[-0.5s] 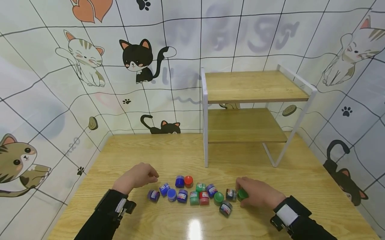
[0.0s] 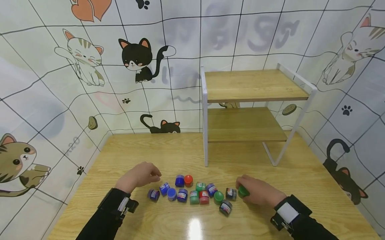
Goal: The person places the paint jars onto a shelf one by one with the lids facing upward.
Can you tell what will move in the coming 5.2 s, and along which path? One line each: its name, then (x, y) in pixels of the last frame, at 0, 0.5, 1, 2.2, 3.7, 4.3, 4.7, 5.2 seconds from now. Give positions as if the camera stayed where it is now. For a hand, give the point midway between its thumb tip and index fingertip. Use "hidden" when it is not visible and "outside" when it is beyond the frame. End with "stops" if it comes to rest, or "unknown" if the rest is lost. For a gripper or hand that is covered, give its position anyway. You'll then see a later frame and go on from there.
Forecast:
green paint jar: (243, 191) (244, 191) (244, 191) (242, 188) (241, 182) (241, 178) (239, 172) (241, 155)
left hand: (163, 179) (179, 171) (191, 162) (208, 150) stops
right hand: (243, 196) (245, 196) (244, 195) (243, 191) (240, 183) (240, 177) (238, 172) (241, 156)

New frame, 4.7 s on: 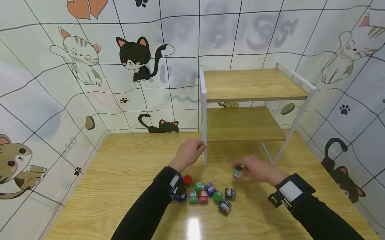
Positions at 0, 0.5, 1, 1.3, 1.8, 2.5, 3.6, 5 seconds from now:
green paint jar: (238, 172) (240, 155) (238, 138) (234, 124) (227, 98) (218, 82) (211, 83) (210, 83)
right hand: (238, 172) (241, 155) (238, 138) (234, 125) (228, 97) (217, 81) (212, 80) (217, 79)

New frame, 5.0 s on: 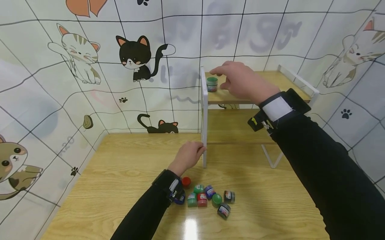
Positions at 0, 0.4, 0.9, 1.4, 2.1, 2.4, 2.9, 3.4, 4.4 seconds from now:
black paint jar: (229, 197) (229, 197) (229, 197) (229, 197) (229, 197) (229, 197) (229, 197) (231, 193) (228, 188)
left hand: (207, 151) (207, 152) (207, 151) (207, 151) (208, 151) (208, 151) (207, 147) (210, 142) (209, 144)
right hand: (219, 80) (224, 96) (232, 121) (231, 148) (231, 185) (230, 194) (234, 198) (234, 196) (228, 190)

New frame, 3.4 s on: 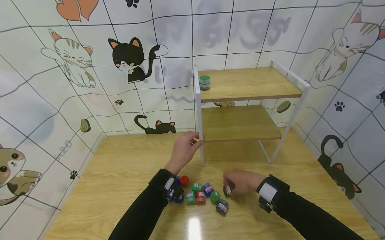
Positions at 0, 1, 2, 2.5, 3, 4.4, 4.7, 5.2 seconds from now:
black paint jar: (228, 190) (225, 185) (223, 183) (223, 176) (222, 167) (224, 143) (224, 136) (223, 113)
right hand: (231, 192) (226, 187) (224, 184) (224, 177) (223, 169) (224, 143) (224, 136) (224, 113)

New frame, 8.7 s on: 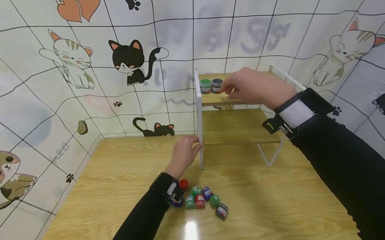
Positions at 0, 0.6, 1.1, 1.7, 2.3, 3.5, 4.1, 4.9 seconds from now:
blue paint jar: (207, 193) (207, 193) (207, 193) (207, 193) (207, 194) (210, 184) stops
right hand: (228, 96) (227, 118) (221, 152) (216, 183) (206, 189) (208, 184) (211, 183) (212, 183)

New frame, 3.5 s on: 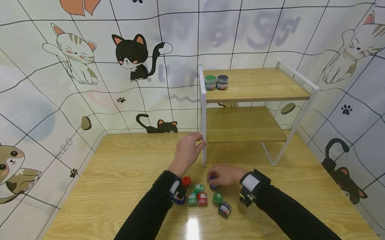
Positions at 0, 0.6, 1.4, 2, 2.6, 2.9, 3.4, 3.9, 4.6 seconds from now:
blue paint jar: (214, 183) (214, 181) (216, 182) (214, 178) (217, 172) (218, 168) (222, 163) (225, 152) (229, 131)
right hand: (211, 183) (214, 182) (216, 182) (214, 177) (217, 172) (218, 167) (220, 162) (223, 152) (226, 131)

